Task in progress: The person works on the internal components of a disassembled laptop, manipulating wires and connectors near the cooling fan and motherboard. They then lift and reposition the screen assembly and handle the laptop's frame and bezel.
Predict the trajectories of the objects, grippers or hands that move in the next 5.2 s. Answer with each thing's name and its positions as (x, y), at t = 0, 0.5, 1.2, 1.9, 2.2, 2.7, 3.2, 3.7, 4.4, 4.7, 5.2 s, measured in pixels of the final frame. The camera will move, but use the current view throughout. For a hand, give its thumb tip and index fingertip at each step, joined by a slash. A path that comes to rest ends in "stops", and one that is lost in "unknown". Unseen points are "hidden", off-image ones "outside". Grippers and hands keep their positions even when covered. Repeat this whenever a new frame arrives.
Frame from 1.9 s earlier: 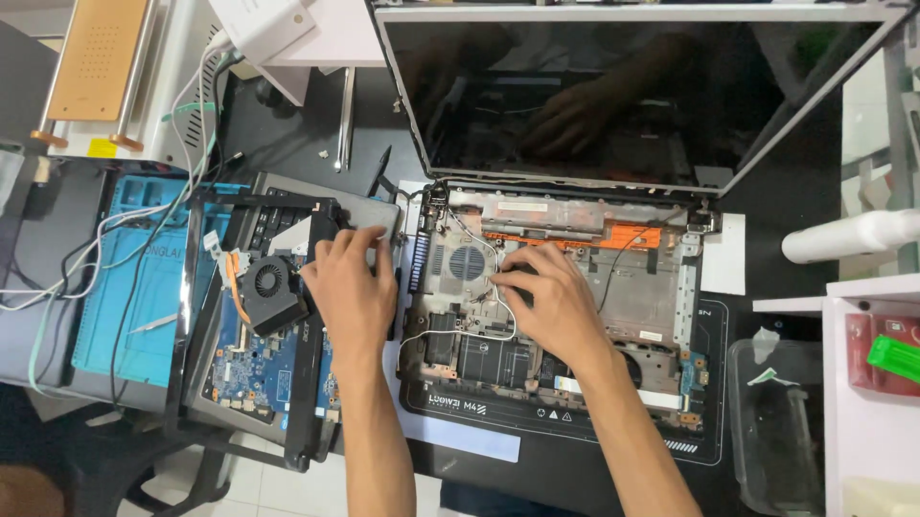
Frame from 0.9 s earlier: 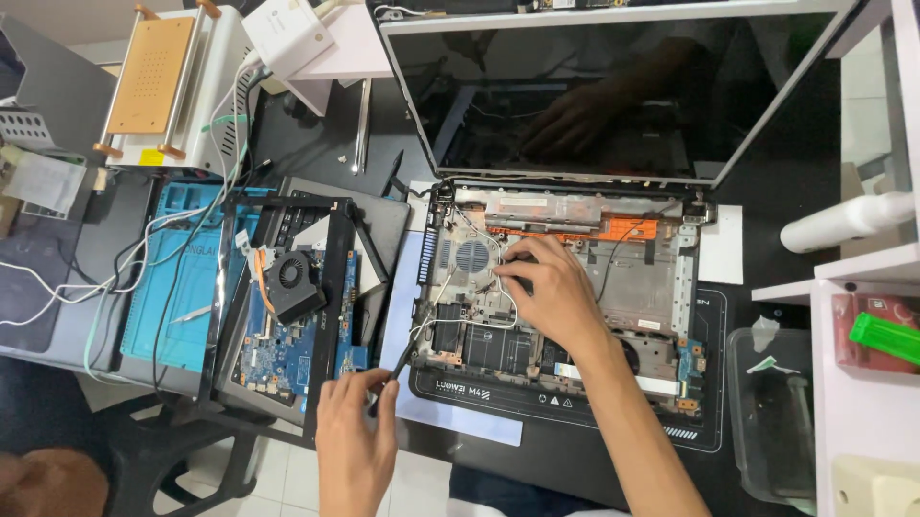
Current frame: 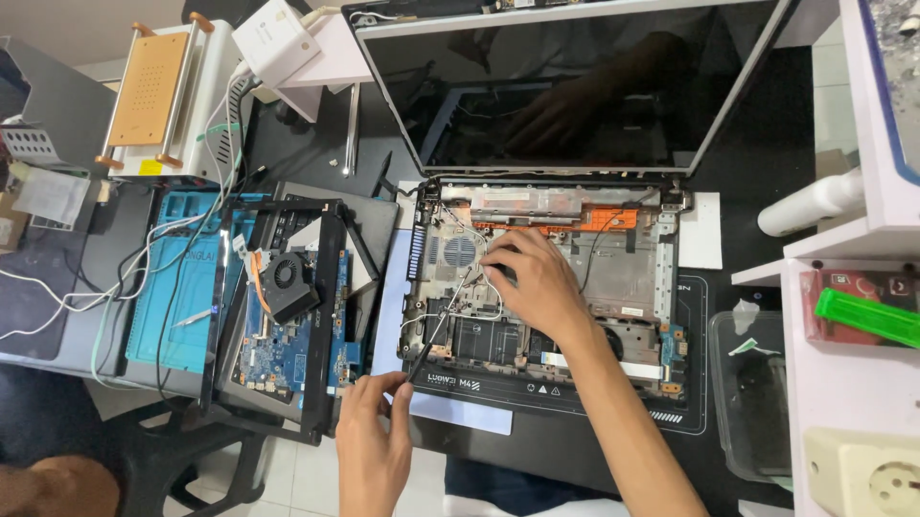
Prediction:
black-handled screwdriver: (433, 337) (436, 332) (443, 324) (421, 316) (381, 306) (401, 304) (403, 315) stops
thin white antenna wire: (502, 307) (505, 307) (503, 310) (503, 305) (506, 309) (504, 306) (499, 288) (486, 270) (492, 270) (495, 264) (495, 256)
left hand: (407, 386)/(401, 381) (408, 371)/(406, 369) (410, 371)/(411, 362) (392, 341)/(397, 333) (367, 338)/(364, 338) (393, 322)/(382, 329) (504, 297)/(485, 281) (491, 295)/(486, 278) (489, 290)/(489, 275) (488, 287)/(491, 266) (481, 280)/(489, 264)
right hand: (488, 272)/(488, 264) (486, 279)/(487, 272) (487, 273)/(487, 269) (492, 263)/(485, 249) (508, 263)/(500, 249) (500, 272)/(493, 256) (502, 271)/(491, 255) (503, 271)/(492, 262) (507, 270)/(494, 248) stops

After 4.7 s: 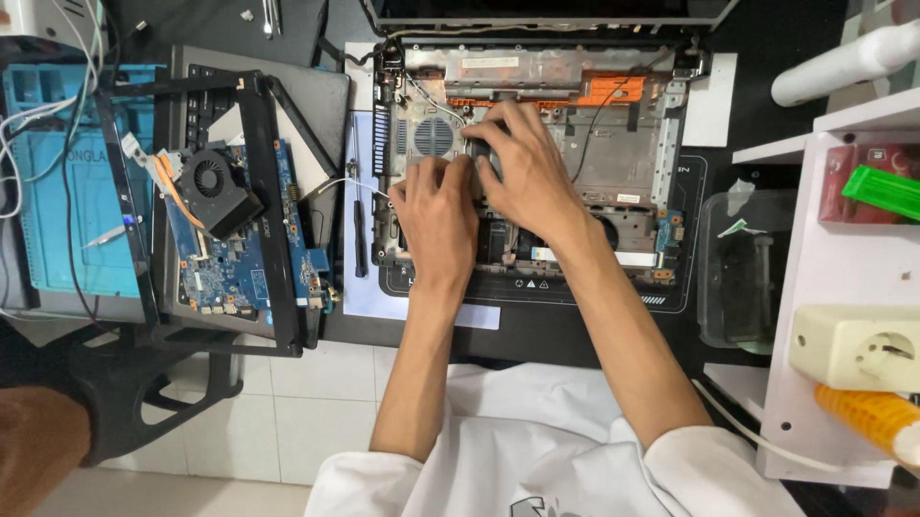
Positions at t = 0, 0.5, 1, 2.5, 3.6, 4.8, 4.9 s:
thin white antenna wire: (469, 152) (467, 141) (466, 151) (465, 150) (468, 151) (455, 169) (453, 169)
left hand: (461, 182)/(463, 155) (452, 174)/(461, 153) (446, 182)/(467, 160) (437, 189)/(453, 164) (447, 186)/(457, 165) (439, 174)/(438, 168) (434, 176)/(435, 168)

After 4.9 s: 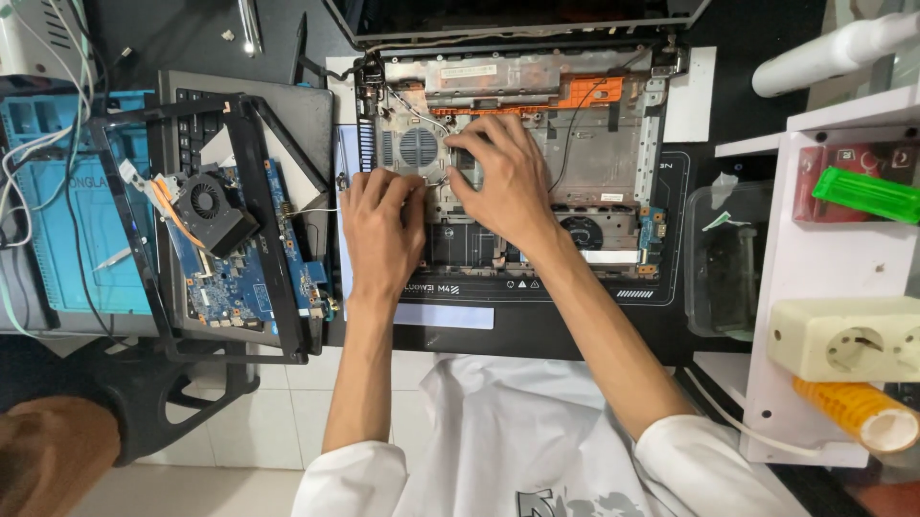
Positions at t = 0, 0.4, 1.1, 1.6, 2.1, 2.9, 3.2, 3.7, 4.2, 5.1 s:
thin white antenna wire: (437, 182) (431, 188) (429, 187) (430, 189) (407, 205) (385, 212) (383, 205) (397, 184) (402, 197) (403, 204)
left hand: (418, 191)/(419, 183) (398, 216)/(412, 192) (407, 211)/(418, 192) (405, 212)/(417, 197) (395, 220)/(393, 211) (345, 281)/(339, 277) (391, 229)/(385, 227) (404, 195)/(395, 192) (410, 209)/(404, 198) (413, 211)/(407, 213)
right hand: (453, 172)/(453, 146) (443, 182)/(451, 147) (441, 187)/(450, 147) (442, 184)/(450, 146) (430, 191)/(450, 145) stops

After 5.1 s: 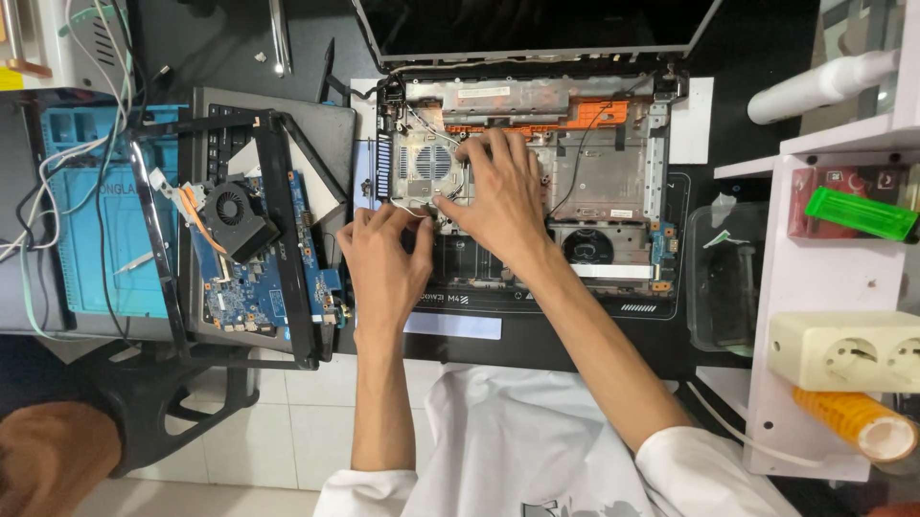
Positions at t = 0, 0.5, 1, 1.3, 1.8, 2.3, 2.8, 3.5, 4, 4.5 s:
thin white antenna wire: (417, 214) (418, 234) (416, 240) (423, 238) (451, 247) (437, 262) (432, 265) (441, 254) (435, 239) (435, 241)
left hand: (426, 220)/(421, 222) (397, 252)/(392, 259) (462, 295)/(443, 255) (467, 270)/(446, 233) (478, 317)/(459, 283) (455, 368)/(439, 332) (444, 389)/(429, 357) (400, 273)/(398, 256) (420, 211)/(427, 201) (403, 227)/(416, 201)

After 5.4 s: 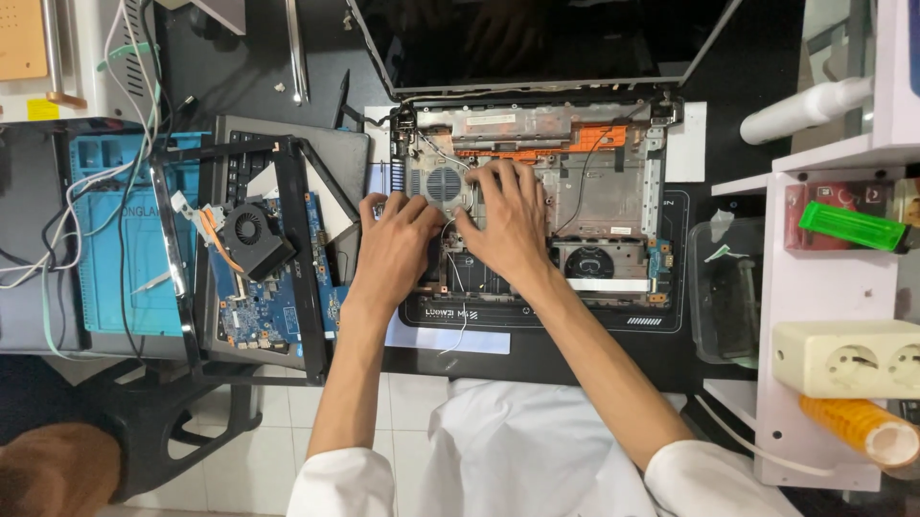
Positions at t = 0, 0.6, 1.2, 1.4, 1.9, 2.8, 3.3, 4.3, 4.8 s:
left hand: (429, 232)/(438, 223) (427, 228)/(430, 213) (430, 244)/(428, 238) (429, 244)/(431, 234) (437, 240)/(439, 227) (437, 242)/(444, 227) (428, 235)/(439, 214) (445, 225)/(444, 220) (448, 225)/(444, 220)
right hand: (461, 213)/(472, 180) (462, 212)/(473, 182) (456, 213)/(470, 181) (452, 216)/(470, 183) (466, 216)/(467, 180) (466, 230)/(454, 215) (467, 232)/(465, 224) (476, 218)/(477, 209) (476, 218)/(475, 209)

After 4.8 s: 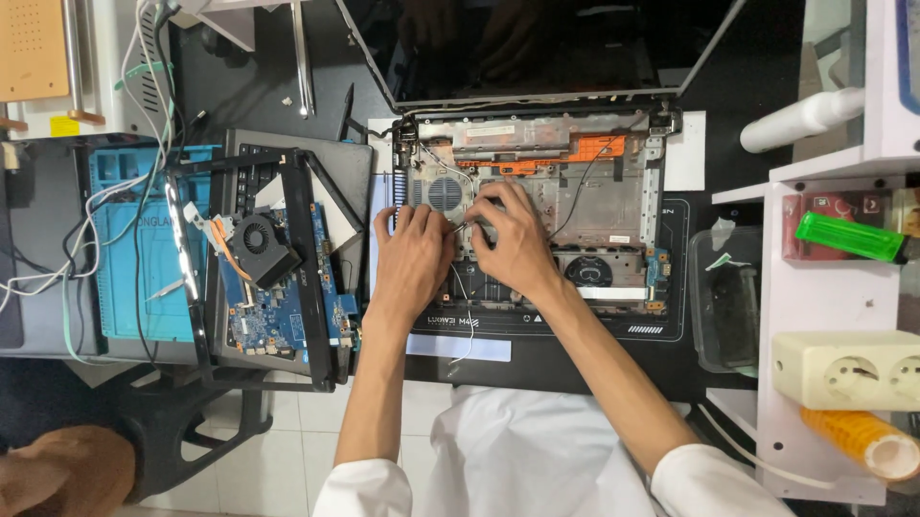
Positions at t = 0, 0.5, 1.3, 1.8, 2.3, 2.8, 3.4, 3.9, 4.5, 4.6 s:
thin white antenna wire: (454, 267) (455, 266) (459, 266) (457, 271) (452, 271) (449, 276) (449, 275) (444, 271) (441, 254) (441, 254)
left hand: (447, 236)/(444, 232) (448, 228)/(441, 223) (439, 286)/(436, 282) (477, 343)/(469, 336) (479, 357)/(474, 341) (476, 377)/(472, 364) (480, 378)/(478, 359) (490, 326)/(458, 287) (490, 310)/(470, 267) (488, 312)/(468, 269)
right hand: (476, 229)/(474, 220) (480, 231)/(469, 226) (483, 237)/(455, 237) (485, 239)/(455, 237) (484, 239)/(453, 238) (479, 236)/(449, 231) (475, 234)/(445, 228) (468, 240)/(444, 229) stops

